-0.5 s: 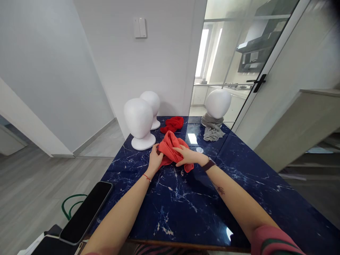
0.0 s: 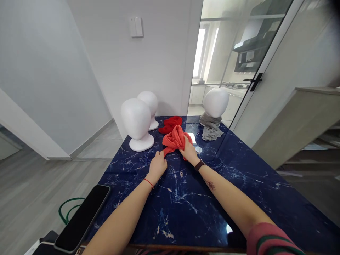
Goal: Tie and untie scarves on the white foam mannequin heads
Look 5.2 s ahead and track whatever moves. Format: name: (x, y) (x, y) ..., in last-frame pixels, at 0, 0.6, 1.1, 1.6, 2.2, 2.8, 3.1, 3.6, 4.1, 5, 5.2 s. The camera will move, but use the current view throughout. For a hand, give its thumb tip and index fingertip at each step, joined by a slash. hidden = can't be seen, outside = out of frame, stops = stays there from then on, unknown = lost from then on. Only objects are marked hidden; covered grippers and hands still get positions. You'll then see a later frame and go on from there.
coral red scarf: (176, 140) (171, 140) (171, 139) (159, 139) stops
gray scarf: (211, 127) (211, 127) (211, 127) (211, 127) (208, 119) (196, 144) (184, 155) (185, 156) (183, 158) stops
white foam mannequin head: (215, 106) (215, 106) (215, 106) (215, 106) (214, 104) (203, 123) (190, 128) stops
left hand: (165, 159)/(165, 154) (164, 157)/(164, 149) (162, 154)/(165, 156) (162, 154)/(165, 156) (162, 155)/(166, 156) (168, 156)/(170, 151) (174, 163)/(178, 151) (178, 161)/(179, 157) (173, 165)/(175, 161) (171, 164)/(175, 159) (173, 158)/(173, 155)
right hand: (180, 148)/(183, 136) (191, 143)/(193, 137) (191, 139)/(191, 138) (197, 133)/(197, 132) (206, 125)/(209, 126) (193, 148)/(195, 150) (179, 161)/(179, 157) (187, 162)/(180, 157) (185, 158)/(182, 158) (189, 158)/(188, 157) (195, 155)/(195, 156)

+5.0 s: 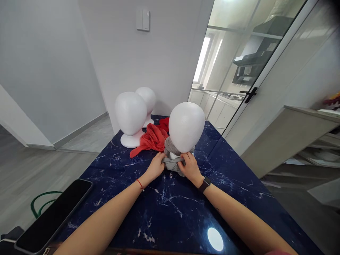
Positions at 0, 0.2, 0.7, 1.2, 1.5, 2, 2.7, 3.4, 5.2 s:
gray scarf: (173, 158) (174, 157) (182, 163) (187, 159) (181, 151) (181, 151) (177, 152) (172, 158) (176, 155)
white foam mannequin head: (186, 129) (186, 129) (186, 129) (186, 129) (186, 129) (186, 129) (186, 129) (187, 130) (198, 122)
left hand: (162, 164)/(167, 160) (165, 158)/(165, 155) (161, 157)/(166, 149) (154, 158)/(158, 154) (154, 154)/(159, 146) (165, 157)/(171, 144) (168, 156)/(172, 154) (186, 185)/(188, 181) (174, 164)/(178, 164)
right hand: (181, 160)/(180, 159) (188, 158)/(187, 158) (200, 152)/(198, 154) unknown

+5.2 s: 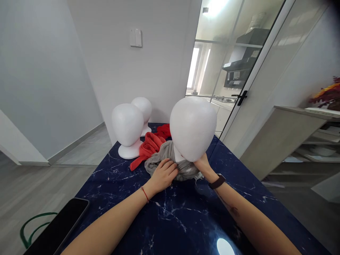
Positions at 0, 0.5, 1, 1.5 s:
gray scarf: (175, 164) (180, 163) (183, 162) (187, 161)
white foam mannequin head: (192, 131) (215, 123) (282, 106) (272, 107)
right hand: (185, 153)/(189, 143) (200, 141)/(203, 134) (252, 123)/(246, 116) (245, 124)/(239, 117)

